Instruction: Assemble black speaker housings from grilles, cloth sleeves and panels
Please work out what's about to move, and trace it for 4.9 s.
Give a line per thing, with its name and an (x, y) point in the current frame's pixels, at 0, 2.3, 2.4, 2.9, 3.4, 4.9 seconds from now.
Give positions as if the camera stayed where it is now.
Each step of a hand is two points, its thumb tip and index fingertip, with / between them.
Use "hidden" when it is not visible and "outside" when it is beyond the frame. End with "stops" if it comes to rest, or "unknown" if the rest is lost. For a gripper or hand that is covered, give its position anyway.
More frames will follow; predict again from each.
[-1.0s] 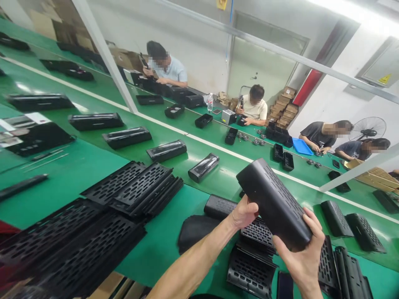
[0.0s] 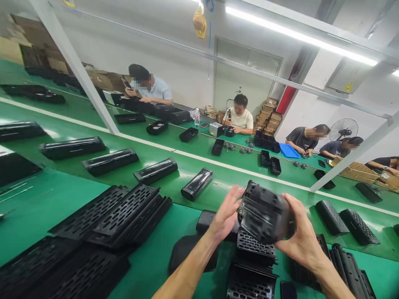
black speaker housing: (265, 213) hidden (285, 204) (293, 204) stops
black cloth sheet: (189, 253) (194, 258) (193, 260) (227, 249) (253, 247) (252, 249)
left hand: (241, 212)/(243, 187) (205, 258)/(203, 265) (205, 259)/(203, 266) (235, 243)/(231, 253) (238, 242)/(233, 253) (233, 237)/(228, 247)

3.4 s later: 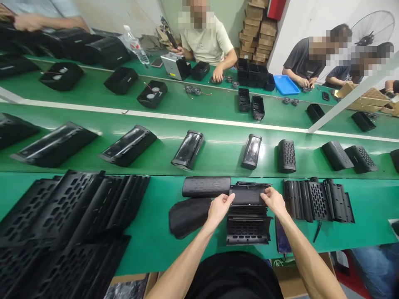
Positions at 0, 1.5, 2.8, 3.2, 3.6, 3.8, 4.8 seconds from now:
black speaker housing: (252, 151) (252, 151) hidden (252, 146) (251, 178) (249, 184) (236, 169)
curved black slotted grille: (249, 195) (243, 208) (209, 206) (215, 192) (230, 189) stops
black cloth sheet: (248, 196) (242, 211) (205, 204) (202, 191) (203, 203) hidden hidden
left hand: (233, 196)/(229, 204) (219, 203)/(217, 209) (203, 188)/(223, 190) (197, 183)/(223, 180) (218, 184)/(238, 171) (222, 189)/(241, 170) (206, 187)/(226, 155)
right hand: (262, 194)/(263, 193) (269, 198)/(271, 197) unknown

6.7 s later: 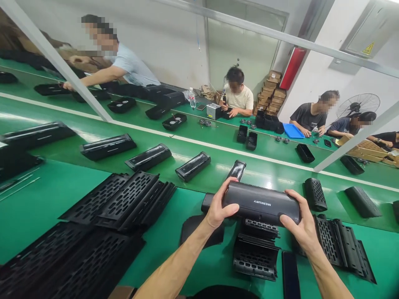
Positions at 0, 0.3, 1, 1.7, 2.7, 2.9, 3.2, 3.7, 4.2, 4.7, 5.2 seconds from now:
black speaker housing: (262, 204) (261, 208) (258, 215) (261, 213) (282, 184) (287, 185) stops
curved black slotted grille: (259, 218) (259, 223) (258, 215) (261, 213) (283, 183) (288, 184) stops
black cloth sheet: (198, 229) (198, 229) (198, 229) (198, 229) (203, 231) (203, 234) (204, 233) (203, 232) (242, 229) (260, 225) (261, 223)
right hand: (282, 214)/(287, 194) (277, 222)/(286, 195) (278, 207)/(277, 201) (282, 212)/(279, 205) (283, 187)/(290, 191) (286, 191)/(295, 191) (239, 220)/(240, 220) (228, 226)/(227, 224) (248, 220)/(248, 225) (273, 227)/(275, 227) (276, 225)/(277, 227)

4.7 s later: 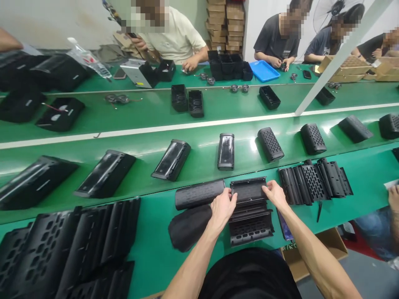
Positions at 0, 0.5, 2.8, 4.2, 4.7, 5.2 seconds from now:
black speaker housing: (226, 151) (226, 151) (238, 146) (206, 209) (215, 232) (234, 208)
curved black slotted grille: (249, 191) (247, 193) (211, 203) (209, 201) (208, 211) (222, 203)
black cloth sheet: (249, 192) (247, 194) (206, 204) (184, 223) (192, 227) (214, 211)
left hand: (234, 195)/(232, 192) (229, 190)/(227, 193) (197, 190)/(224, 187) (193, 203)/(216, 179) (199, 200)/(214, 189) (222, 200)/(218, 188)
right hand: (263, 187)/(266, 185) (264, 190)/(265, 188) (236, 152)/(246, 140) (239, 189)/(246, 137) (245, 197)/(260, 144) (249, 191)/(261, 151)

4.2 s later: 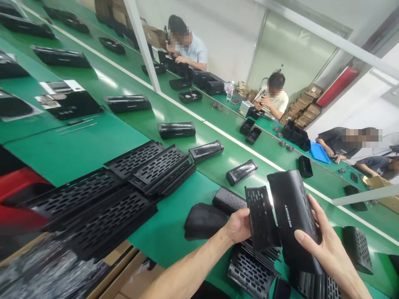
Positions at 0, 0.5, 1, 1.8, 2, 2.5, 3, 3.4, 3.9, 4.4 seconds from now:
black speaker housing: (295, 220) (302, 232) (292, 234) (276, 224) (275, 225) (278, 226) (275, 210) (280, 212) (283, 217) (297, 221)
curved black slotted grille: (262, 218) (247, 224) (250, 228) (259, 221) (258, 222) (263, 225) (265, 217) (271, 221) (278, 231) (294, 237)
black cloth sheet: (262, 218) (247, 224) (250, 228) hidden hidden hidden hidden hidden hidden hidden
left hand: (251, 210)/(268, 206) (246, 210)/(254, 211) (250, 225)/(250, 213) (256, 205)/(267, 199) (258, 205)/(268, 198) (264, 214)/(270, 203) (262, 205)/(267, 188) (263, 201)/(265, 174) (263, 211)/(272, 178) (262, 213)/(264, 193)
right hand: (296, 225)/(308, 195) (302, 234)/(317, 207) (293, 234)/(306, 212) (276, 234)/(290, 205) (275, 233)/(288, 205) (279, 232)/(285, 203) (272, 249)/(306, 229) (284, 249)/(307, 228) (299, 257)/(312, 226) (276, 237)/(293, 212)

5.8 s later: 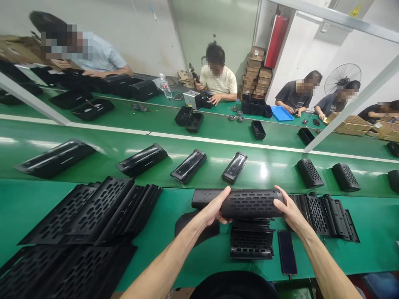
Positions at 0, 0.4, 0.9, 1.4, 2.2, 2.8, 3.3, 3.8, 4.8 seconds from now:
black speaker housing: (251, 203) (252, 196) (269, 163) (273, 171) stops
curved black slotted grille: (251, 203) (252, 194) (269, 162) (274, 170) stops
black cloth sheet: (193, 227) (193, 227) (193, 227) (198, 228) (245, 251) (233, 266) (246, 255) (249, 255) (250, 255)
black cloth sheet: hidden hidden hidden hidden (217, 239) (219, 251) (201, 237) (203, 238) (186, 255)
left hand: (233, 190)/(237, 196) (233, 190)/(234, 187) (207, 202)/(207, 207) (209, 230)/(208, 237) (215, 241)/(217, 239) (218, 241)/(222, 243) (198, 238)/(200, 230) (200, 242)/(194, 237) (193, 243)/(192, 243)
right hand: (274, 198)/(273, 185) (272, 200)/(272, 186) (282, 172)/(280, 171) unknown

